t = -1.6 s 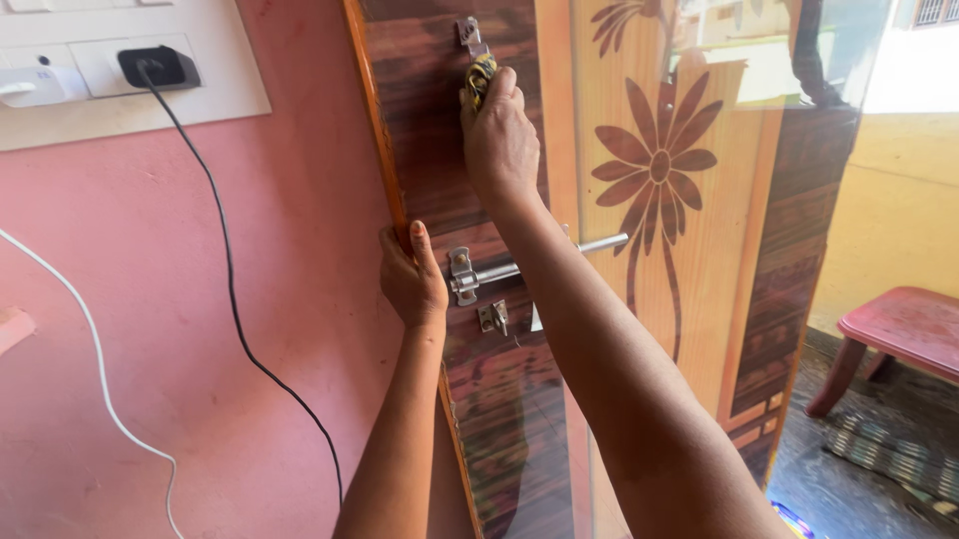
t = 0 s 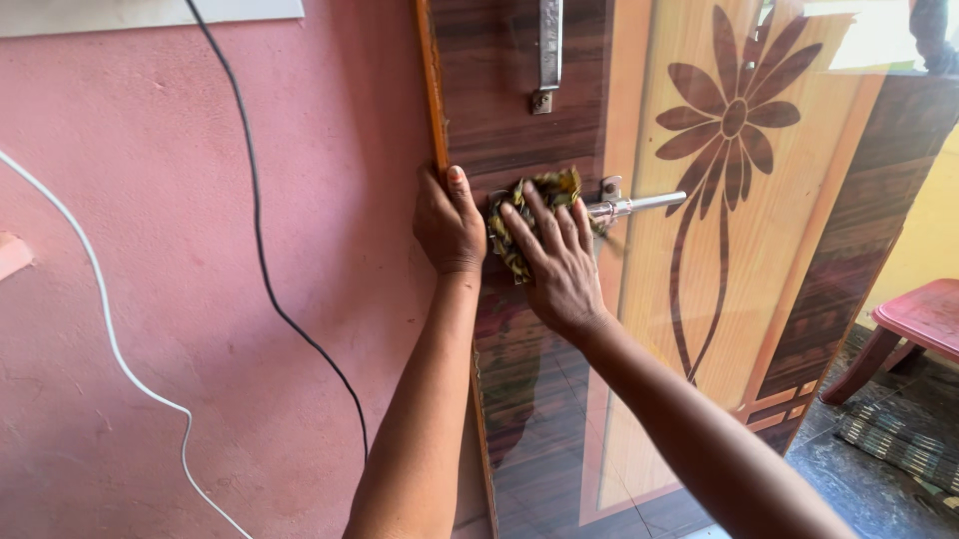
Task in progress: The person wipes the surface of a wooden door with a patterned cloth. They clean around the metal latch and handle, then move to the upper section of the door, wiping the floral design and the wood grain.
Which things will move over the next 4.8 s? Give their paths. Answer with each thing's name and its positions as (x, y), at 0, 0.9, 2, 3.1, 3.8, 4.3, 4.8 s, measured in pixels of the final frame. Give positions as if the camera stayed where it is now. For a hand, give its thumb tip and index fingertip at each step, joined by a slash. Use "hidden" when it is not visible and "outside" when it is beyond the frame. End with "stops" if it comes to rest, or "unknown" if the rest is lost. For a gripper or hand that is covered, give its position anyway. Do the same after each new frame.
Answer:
yellow and black patterned cloth: (527, 214) (588, 238) (600, 140) (622, 119) (647, 135) (743, 201) (520, 363)
right hand: (543, 247)/(510, 202) (588, 250)/(596, 225) (608, 134)/(613, 117) (627, 149)/(605, 112) (647, 149)/(650, 128) (749, 210)/(751, 176) (529, 366)/(521, 346)

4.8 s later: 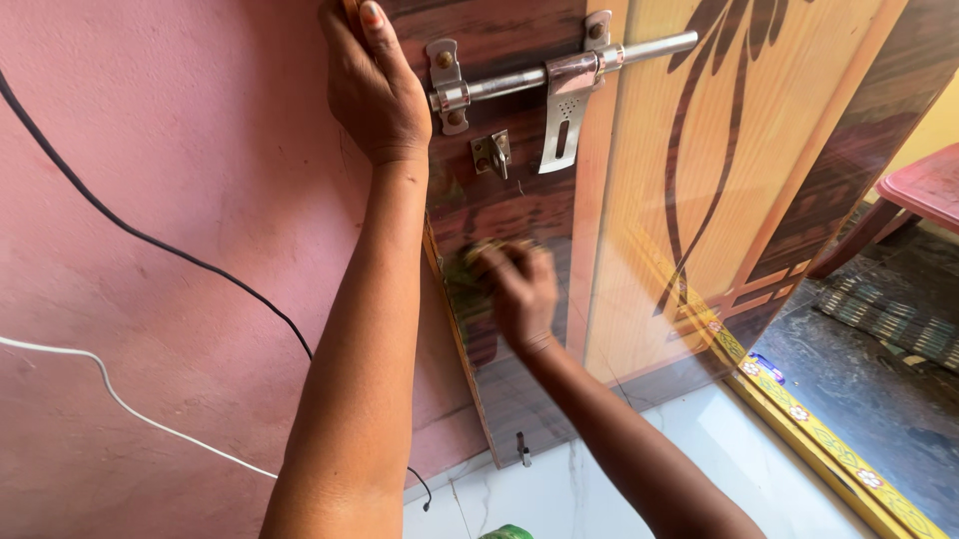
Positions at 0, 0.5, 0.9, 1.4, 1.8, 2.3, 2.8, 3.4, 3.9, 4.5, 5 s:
yellow and black patterned cloth: (491, 260) (654, 197) (473, 224) (507, 152) (511, 181) (591, 124) (572, 207) (523, 69) (482, 80) (542, 53) outside
wooden door with floral design: (644, 112) (649, 122) (649, 116) (651, 125) (656, 126) (656, 122) (651, 122) (651, 119) (651, 120) (621, 135) (596, 122)
left hand: (369, 10)/outside (376, 5)/outside (369, 8)/(362, 1) (372, 12)/(370, 11) (370, 12)/(359, 6) (372, 14)/(371, 18) (371, 18)/(364, 13) (365, 8)/(362, 8) (354, 7)/(363, 9) (358, 4)/(372, 2) outside
right hand: (502, 263)/(491, 242) (630, 214)/(654, 181) (453, 254)/(434, 230) (500, 175)/(484, 165) (504, 187)/(510, 157) (568, 150)/(603, 94) (544, 252)/(533, 205) (500, 143)/(470, 76) (486, 119)/(471, 86) (533, 40)/(518, 13) outside

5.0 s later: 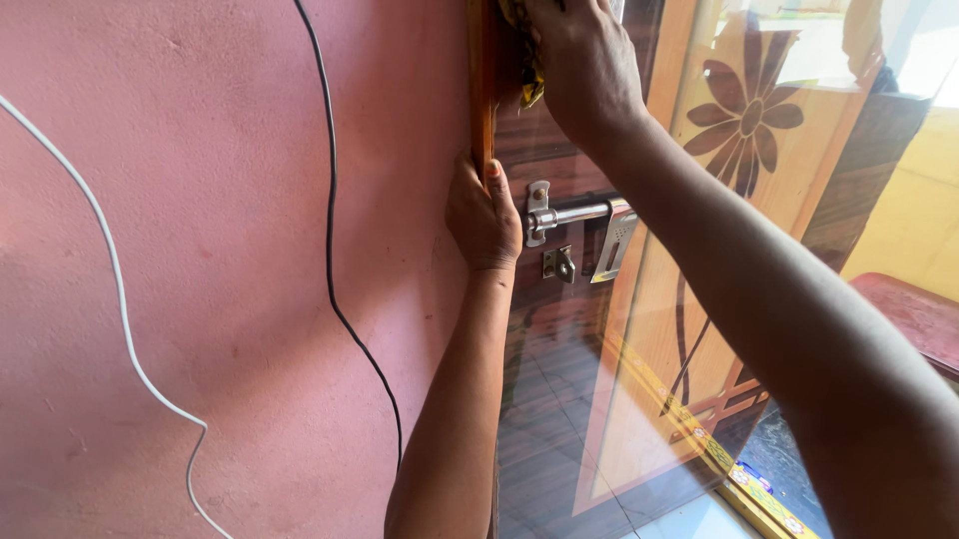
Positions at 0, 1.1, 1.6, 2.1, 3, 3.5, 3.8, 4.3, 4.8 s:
yellow and black patterned cloth: (524, 45) (739, 143) (724, 311) (606, 331) (626, 290) (611, 310) (672, 299) (658, 177) (617, 156)
wooden door with floral design: (674, 255) (693, 260) (690, 254) (686, 252) (692, 255) (691, 255) (693, 255) (682, 256) (676, 255)
steel sliding bolt with slotted hasp: (620, 208) (620, 208) (620, 208) (620, 208) (624, 216) (617, 213) (626, 213) (615, 214) (600, 215)
left hand: (494, 160)/(486, 152) (512, 170)/(479, 160) (507, 173)/(472, 160) (510, 163)/(478, 152) (515, 163)/(486, 165) (508, 163)/(480, 160) stops
right hand: (552, 28)/(533, 2) (745, 164)/(742, 123) (722, 330)/(740, 295) (591, 349)/(608, 315) (637, 298)/(642, 267) (631, 308)/(625, 274) (682, 282)/(668, 263) (653, 180)/(665, 163) (626, 166)/(646, 146)

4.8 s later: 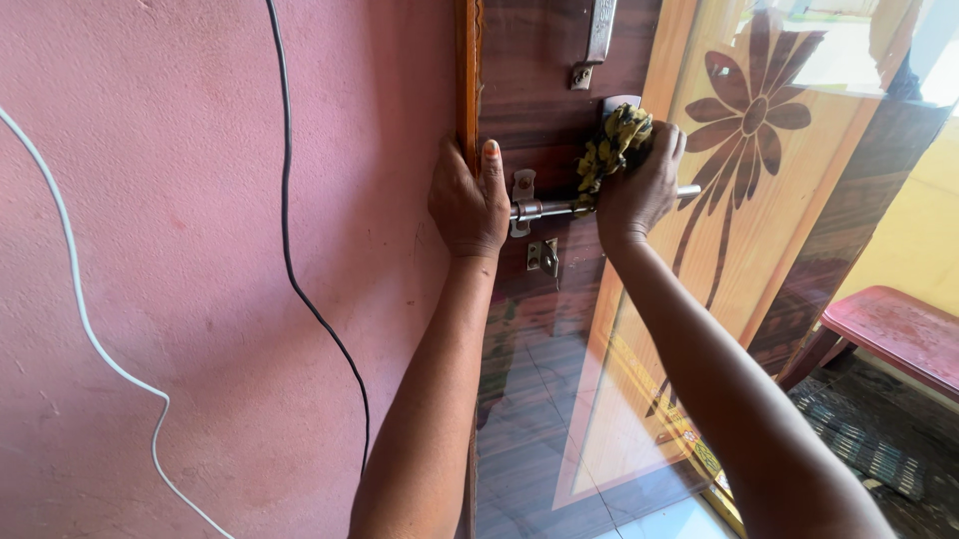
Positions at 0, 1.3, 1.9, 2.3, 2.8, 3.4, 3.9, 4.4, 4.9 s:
yellow and black patterned cloth: (614, 147) (614, 161) (616, 171) (622, 170) (638, 174) (711, 133) (648, 173) (736, 196) (671, 208)
wooden door with floral design: (667, 247) (692, 254) (690, 251) stops
steel sliding bolt with slotted hasp: (593, 205) (626, 213) stops
left hand: (494, 142)/(467, 135) (602, 169)/(621, 108) (582, 166)/(627, 106) (589, 169)/(626, 110) (563, 159)/(617, 109) stops
right hand: (624, 157)/(645, 137) (627, 155)/(641, 141) (637, 181)/(639, 150) (630, 164)/(655, 145) (630, 212)/(609, 193) (696, 158)/(707, 123) (638, 205)/(619, 185) (747, 198)/(741, 178) (647, 242)/(639, 223)

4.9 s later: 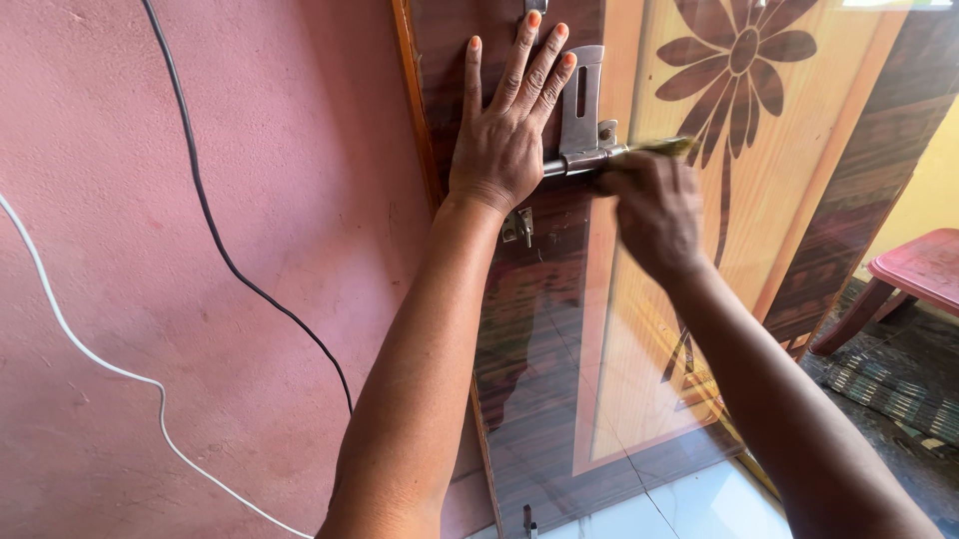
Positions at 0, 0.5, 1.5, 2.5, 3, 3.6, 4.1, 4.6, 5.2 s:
yellow and black patterned cloth: (644, 156) (610, 179) (540, 304) (512, 263) (580, 281) (545, 258) (584, 292) (591, 154) (671, 88)
right hand: (623, 194)/(611, 175) (591, 214)/(579, 186) (543, 328)/(518, 315) (523, 248)/(520, 222) (588, 271)/(604, 262) (549, 279)/(535, 242) (606, 292)/(602, 270) (575, 184)/(583, 143) (681, 81)/(695, 65)

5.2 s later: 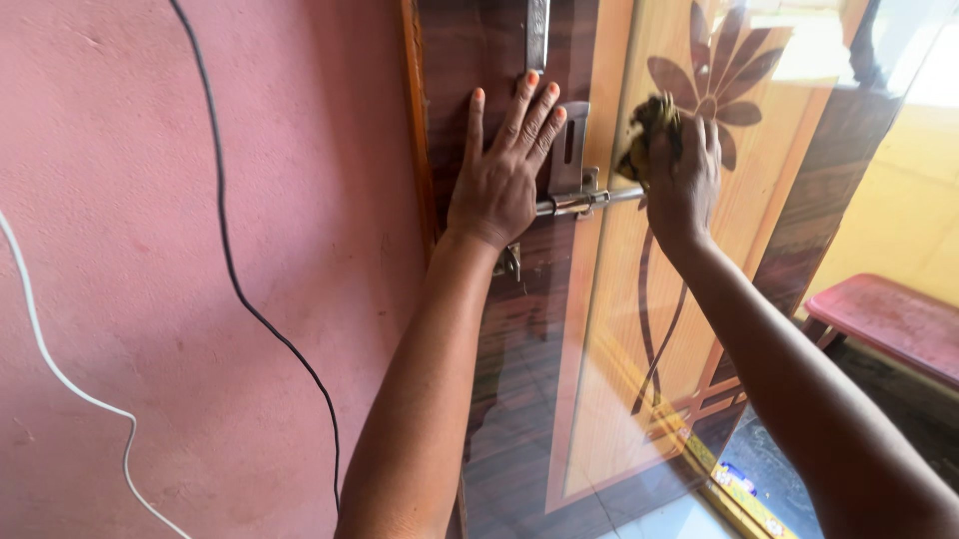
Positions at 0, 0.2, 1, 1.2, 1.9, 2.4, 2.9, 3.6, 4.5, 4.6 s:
yellow and black patterned cloth: (649, 138) (579, 25) (584, 12) (586, 5) (576, 74) (550, 85) (551, 92) (703, 59) (704, 299) (669, 335)
wooden door with floral design: (632, 240) (625, 239) (601, 239) (603, 239) (617, 240) (619, 240) (636, 242) (624, 243) (635, 251) hidden
left hand: (521, 155)/(563, 103) (520, 156)/(556, 103) (526, 160)/(555, 104) (527, 160)/(556, 104) (534, 165)/(554, 105) (536, 167)/(550, 117) (539, 169)/(548, 130) (533, 164)/(559, 117) (529, 177)/(528, 171) unknown
right hand: (658, 132)/(670, 119) (583, 20)/outside outside outside (569, 56)/(587, 75) (525, 89)/(577, 66) (533, 91)/(570, 42) (665, 63)/(709, 38) (689, 294)/(728, 282) (655, 339)/(697, 328)

